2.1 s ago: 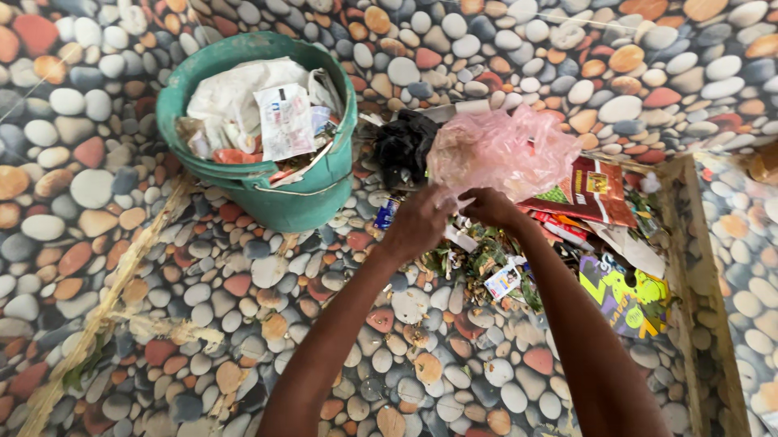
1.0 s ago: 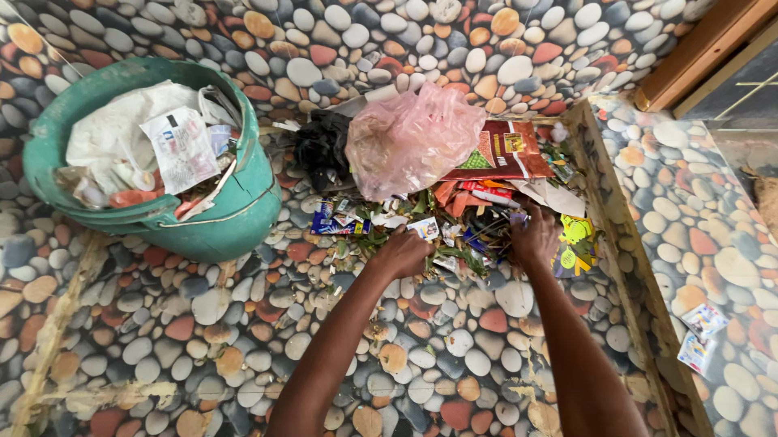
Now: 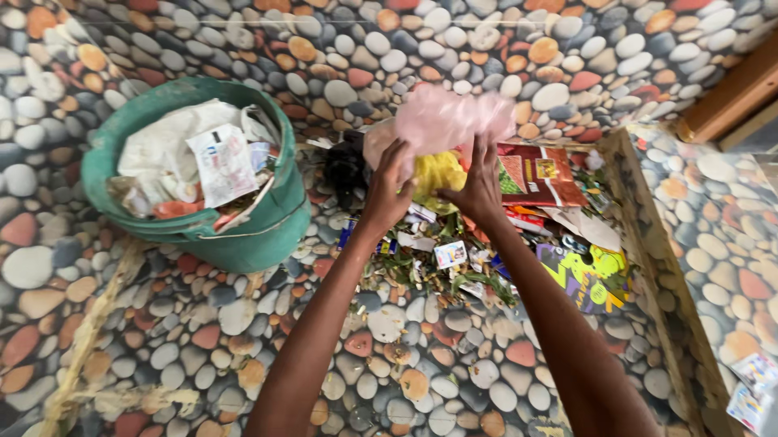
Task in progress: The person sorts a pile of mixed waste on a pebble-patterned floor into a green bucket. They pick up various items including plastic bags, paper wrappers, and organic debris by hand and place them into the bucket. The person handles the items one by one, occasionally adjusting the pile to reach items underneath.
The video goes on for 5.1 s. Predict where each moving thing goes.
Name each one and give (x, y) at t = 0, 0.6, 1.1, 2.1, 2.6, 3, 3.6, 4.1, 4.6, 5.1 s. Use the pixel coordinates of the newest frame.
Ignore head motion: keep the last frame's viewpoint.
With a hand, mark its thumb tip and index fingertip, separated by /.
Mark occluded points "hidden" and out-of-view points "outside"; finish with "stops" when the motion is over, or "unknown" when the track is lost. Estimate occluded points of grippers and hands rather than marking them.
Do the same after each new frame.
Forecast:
pink plastic bag: (440, 124) (365, 57) (233, 131) (232, 177) (224, 177) (209, 158) (229, 178) (217, 174) stops
left hand: (410, 181)/(407, 143) (325, 127)/(367, 76) (171, 108)/(204, 86) (188, 226)/(199, 168) (171, 216)/(196, 197) (180, 223)/(197, 216) (191, 223)/(202, 219) (202, 184)/(208, 176) (334, 104)/(334, 91) (407, 195)/(411, 177)
right hand: (435, 193)/(481, 131) (367, 93)/(361, 86) (239, 106)/(262, 85) (231, 198)/(230, 186) (246, 213)/(247, 201) (224, 190)/(207, 166) (241, 206)/(238, 199) (241, 174)/(240, 171) (399, 171)/(397, 152) (433, 215)/(434, 208)

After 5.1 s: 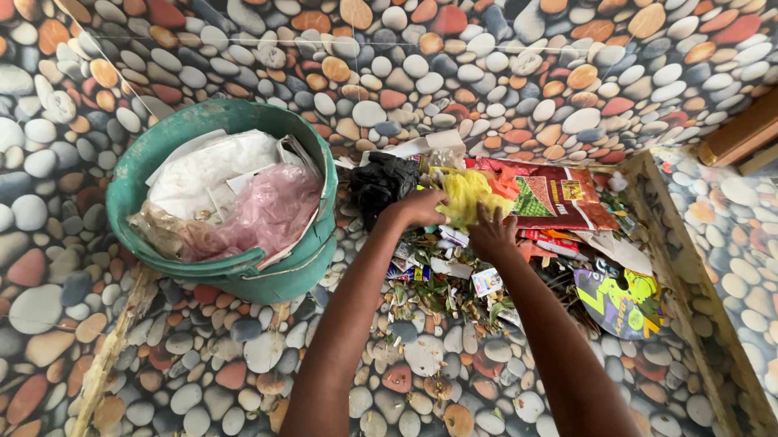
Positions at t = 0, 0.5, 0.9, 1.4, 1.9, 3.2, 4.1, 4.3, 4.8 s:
yellow plastic bag: (469, 197) (460, 123) (388, 77) (247, 112) (265, 169) (274, 182) stops
black plastic bag: (383, 183) (383, 183) (383, 183) (383, 183) (383, 183) (383, 183) (383, 183) (369, 183) (375, 164)
left hand: (447, 222)/(446, 203) (428, 199)/(421, 146) (409, 141)/(345, 72) (263, 159)/(233, 99) (279, 231)/(285, 221) (300, 172)/(318, 155) (362, 242)/(362, 243) (365, 240)/(367, 240) (369, 226)/(379, 208)
right hand: (473, 242)/(470, 233) (478, 153)/(484, 139) (420, 114)/(411, 100) (285, 158)/(284, 127) (242, 189)/(247, 156) (452, 152)/(448, 147) (391, 221)/(383, 192) (380, 223)/(379, 195) (389, 134)/(385, 121)

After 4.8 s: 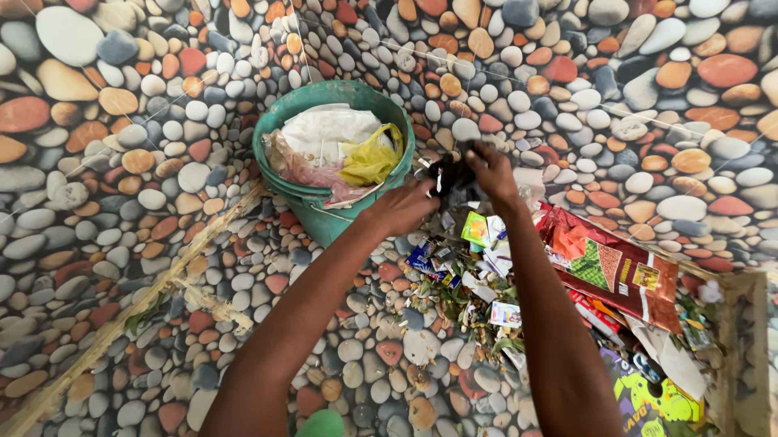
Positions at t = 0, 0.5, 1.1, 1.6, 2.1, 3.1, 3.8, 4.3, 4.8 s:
black plastic bag: (452, 178) (438, 124) (344, 92) (325, 129) (344, 156) (344, 161) (345, 166) (346, 164) (340, 153)
left hand: (415, 216)/(430, 207) (429, 155)/(404, 95) (290, 80)/(309, 69) (302, 152)/(317, 145) (313, 182)/(331, 163) (310, 195)/(332, 172) (321, 210)/(333, 181) (326, 205)/(337, 178) (313, 178)/(320, 165)
right hand: (469, 155)/(474, 145) (458, 109)/(453, 95) (367, 117)/(381, 91) (331, 139)/(332, 108) (363, 173)/(367, 168) (355, 211)/(343, 172) (350, 209)/(345, 178) (352, 204)/(346, 171) (356, 195)/(353, 175)

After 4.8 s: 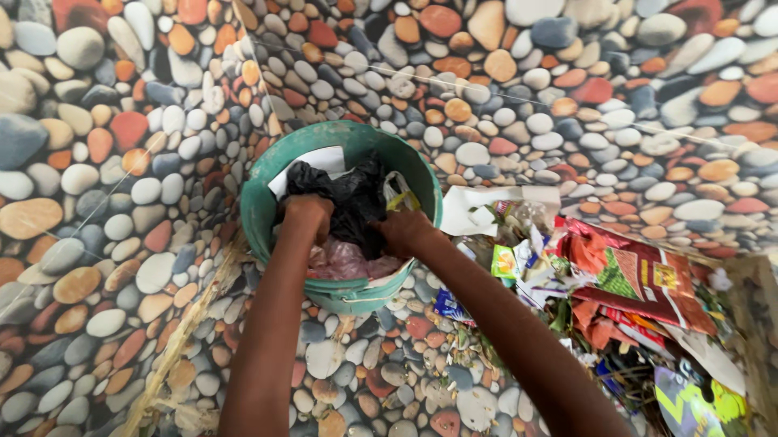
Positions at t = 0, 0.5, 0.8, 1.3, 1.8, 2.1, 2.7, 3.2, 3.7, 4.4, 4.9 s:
large white paper sheet: (472, 210) (472, 210) (472, 210) (472, 210) (472, 210) (494, 195) (567, 213) (588, 191) (565, 168) (354, 204) (353, 239)
left hand: (322, 238)/(323, 217) (451, 182)/(451, 166) (500, 204)/(503, 195) (474, 248)/(477, 241) (470, 246)/(474, 238) (495, 224)/(504, 214) (541, 193)/(549, 181) (533, 176)/(537, 166) (491, 163)/(493, 157) (309, 180)/(284, 169) (322, 258)/(331, 215)
right hand: (382, 251)/(370, 225) (458, 217)/(453, 210) (515, 236)/(515, 230) (507, 261)/(505, 257) (507, 263)/(502, 255) (518, 261)/(517, 237) (554, 263)/(563, 246) (621, 231)/(592, 233) (634, 184)/(586, 155) (399, 206)/(419, 194) (387, 237)/(402, 214)

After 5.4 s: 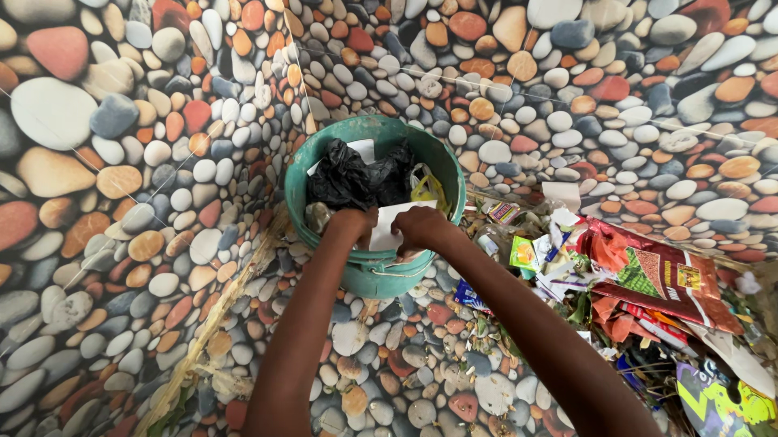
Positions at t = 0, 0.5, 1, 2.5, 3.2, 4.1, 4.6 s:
large white paper sheet: (391, 223) (387, 228) (395, 227) (406, 231) stops
crumpled pale lilac paper scrap: (479, 190) (479, 190) (479, 190) (479, 190) (478, 201) (517, 239) (531, 217)
left hand: (367, 254)/(376, 226) (368, 250)/(375, 237) (364, 244)/(368, 239) (494, 222)/(492, 199) (481, 218)/(471, 195) (515, 249)/(517, 235) (527, 227)/(526, 213)
right hand: (402, 264)/(396, 231) (399, 246)/(397, 238) (405, 260)/(399, 242) (509, 243)/(505, 236) (496, 259)/(485, 246) (527, 277)/(522, 260) (530, 252)/(548, 224)

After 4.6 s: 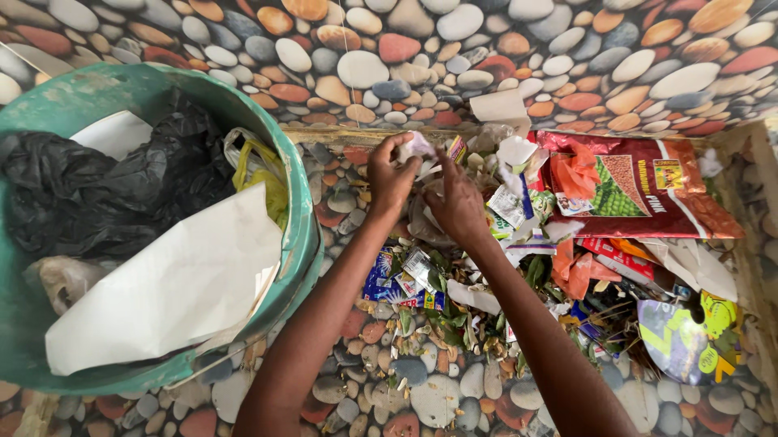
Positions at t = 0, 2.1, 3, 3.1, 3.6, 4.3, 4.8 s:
crumpled pale lilac paper scrap: (416, 147) hidden (223, 235) stops
left hand: (417, 158)/(412, 138) outside (149, 47)/(127, 28) (222, 50)/(199, 30) (412, 124)/(406, 104) (371, 176)/(373, 163) (376, 175)/(380, 170)

